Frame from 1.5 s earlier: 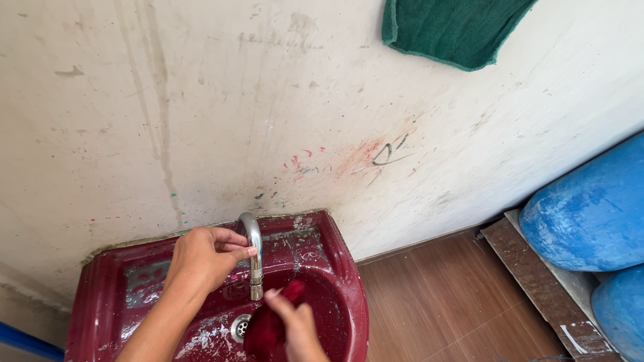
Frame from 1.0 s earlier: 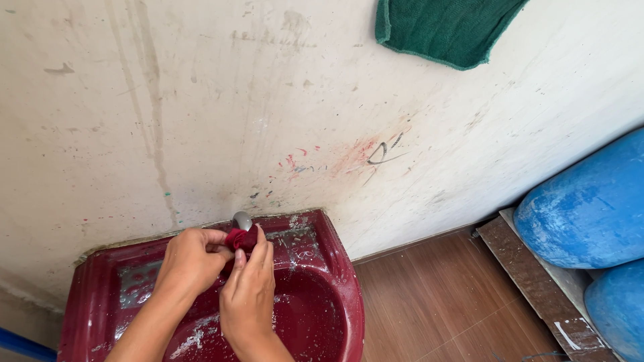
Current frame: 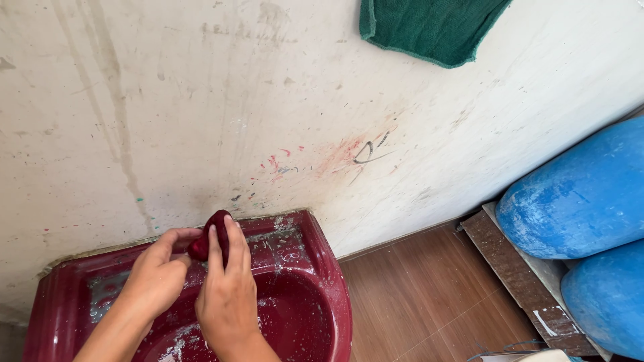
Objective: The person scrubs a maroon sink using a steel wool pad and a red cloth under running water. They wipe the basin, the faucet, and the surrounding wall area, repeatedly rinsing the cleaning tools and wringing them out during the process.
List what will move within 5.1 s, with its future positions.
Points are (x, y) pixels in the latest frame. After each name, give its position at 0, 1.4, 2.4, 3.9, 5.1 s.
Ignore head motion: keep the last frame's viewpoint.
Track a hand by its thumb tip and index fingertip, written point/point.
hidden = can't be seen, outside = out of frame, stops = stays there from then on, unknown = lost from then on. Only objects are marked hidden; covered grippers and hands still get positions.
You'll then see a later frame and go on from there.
red cloth: (211, 235) (245, 317) (195, 229) (238, 252) (261, 232)
left hand: (185, 260)/(197, 234) (204, 221)/(205, 219) (211, 237)/(239, 266) stops
right hand: (216, 272)/(217, 228) (279, 282)/(259, 279) (210, 216)/(203, 220) (250, 253)/(245, 234) (267, 225)/(275, 221)

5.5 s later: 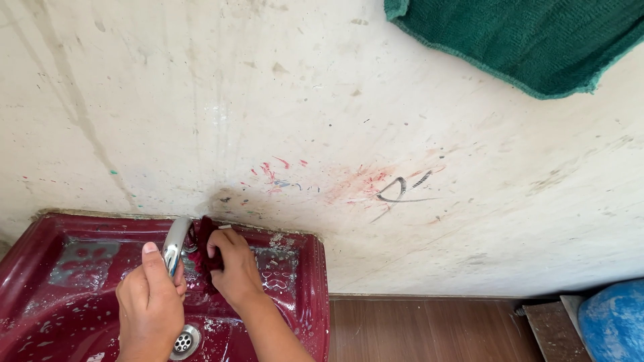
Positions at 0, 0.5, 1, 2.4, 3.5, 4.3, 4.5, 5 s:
red cloth: (208, 249) (202, 257) (204, 262) (194, 255) (193, 259) (185, 237) (183, 249) (215, 271)
left hand: (152, 246)/(182, 286) (150, 247)/(181, 291) (147, 248)/(178, 289) (151, 251)/(183, 290) (146, 251)/(181, 289) (146, 250)/(173, 259) (145, 250)/(178, 277) (145, 251)/(179, 287)
right hand: (216, 272)/(215, 253) (210, 271)/(215, 234) (208, 266)/(219, 249) (185, 270)/(200, 237) (198, 267)/(213, 255) (163, 252)/(167, 233) (172, 258)/(186, 220) (228, 287)/(227, 255)

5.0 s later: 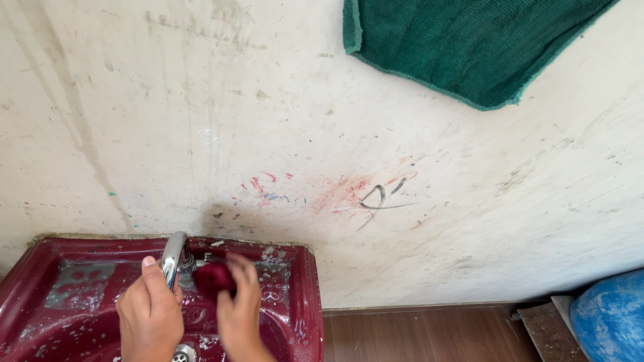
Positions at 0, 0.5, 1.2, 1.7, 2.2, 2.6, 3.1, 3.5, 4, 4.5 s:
red cloth: (213, 280) (205, 289) (184, 332) outside (174, 353) (179, 344) (138, 353) (146, 346) (155, 357) outside
left hand: (150, 258)/(180, 293) (135, 308)/(146, 330) (138, 322)/(176, 319) (154, 317)/(178, 326) (137, 317)/(161, 320) (171, 325)/(180, 321) (134, 330)/(156, 324) (120, 317)/(168, 311) (124, 332)/(157, 323) (160, 361)/outside
right hand: (225, 295)/(224, 264) (214, 298)/(209, 279) (159, 330)/(166, 320) (166, 332)/(175, 325) (128, 327)/(145, 330) (186, 292)/(193, 296) (133, 318)/(132, 314) (134, 333)/(164, 311) (104, 338)/(126, 324) (140, 348)/(178, 341)

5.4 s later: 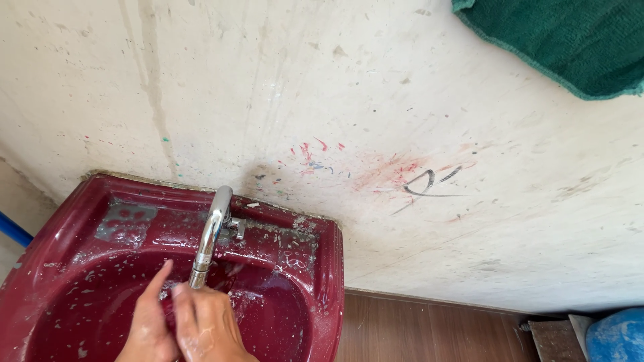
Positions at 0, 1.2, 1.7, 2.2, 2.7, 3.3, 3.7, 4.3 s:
red cloth: (171, 310) (176, 283) (182, 293) (178, 284) (190, 278) (185, 292) (204, 288) (216, 289)
left hand: (162, 273)/(184, 285) (176, 270)/(191, 274) (179, 289)/(188, 281) (171, 270)/(196, 272) (188, 271)/(196, 270) (170, 264)/(186, 259) (198, 273)/(212, 272) (205, 278)/(215, 280)
right hand: (176, 294)/(182, 312) (173, 244)/(185, 281) (175, 275)/(200, 274) (157, 279)/(171, 275) (199, 243)/(197, 255) (169, 270)/(185, 279) (219, 247)/(230, 232) (243, 219)/(243, 215)

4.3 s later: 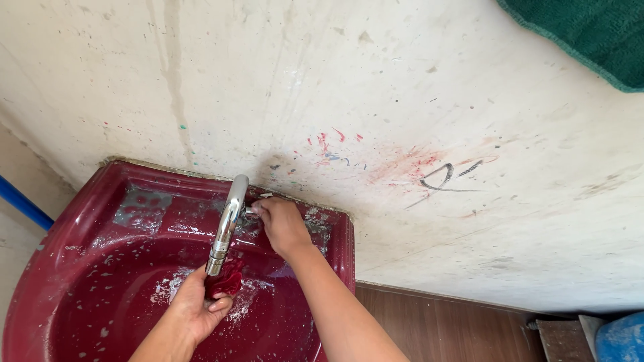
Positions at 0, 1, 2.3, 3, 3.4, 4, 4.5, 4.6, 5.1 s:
red cloth: (225, 280) (198, 284) hidden hidden (205, 302) (213, 309) (178, 261) (176, 257) (200, 231)
left hand: (215, 268)/(225, 270) (190, 261)/(209, 267) (205, 331)/(204, 318) (196, 293)/(214, 265) (202, 329)/(204, 295) (175, 256)/(184, 275) (149, 224)/(138, 209) (151, 215)/(124, 209) (174, 248)/(186, 241)
right hand: (254, 210)/(255, 207) (205, 272)/(204, 261) (205, 307)/(209, 302) (212, 339)/(196, 320) (205, 310)/(208, 311) (246, 277)/(232, 275) (206, 241)/(243, 252) (200, 230)/(226, 253) (184, 250)/(206, 231)

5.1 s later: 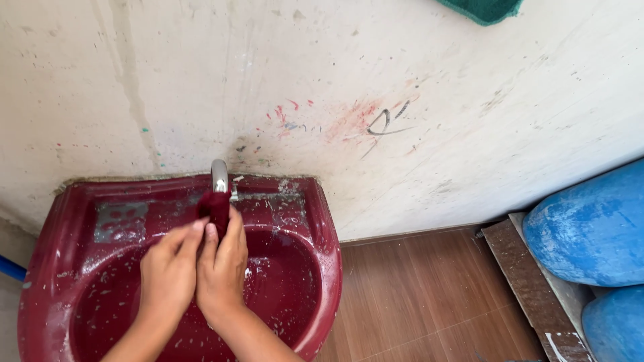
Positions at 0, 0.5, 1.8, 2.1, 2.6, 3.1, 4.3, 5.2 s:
red cloth: (214, 209) (214, 243) (230, 187) (225, 183) (220, 211) (238, 219) (216, 149) (188, 161)
left hand: (197, 228)/(201, 225) (213, 190)/(184, 183) (205, 179)/(204, 174) (203, 190)/(198, 189) (213, 184)/(205, 185) (190, 191)/(211, 179) (204, 155)/(199, 164) (199, 148)/(175, 156)
right hand: (212, 221)/(220, 206) (196, 211)/(203, 237) (198, 222)/(213, 204) (202, 204)/(214, 196) (216, 203)/(205, 206) (249, 207)/(237, 220) (211, 171)/(211, 172) (192, 158)/(198, 166)

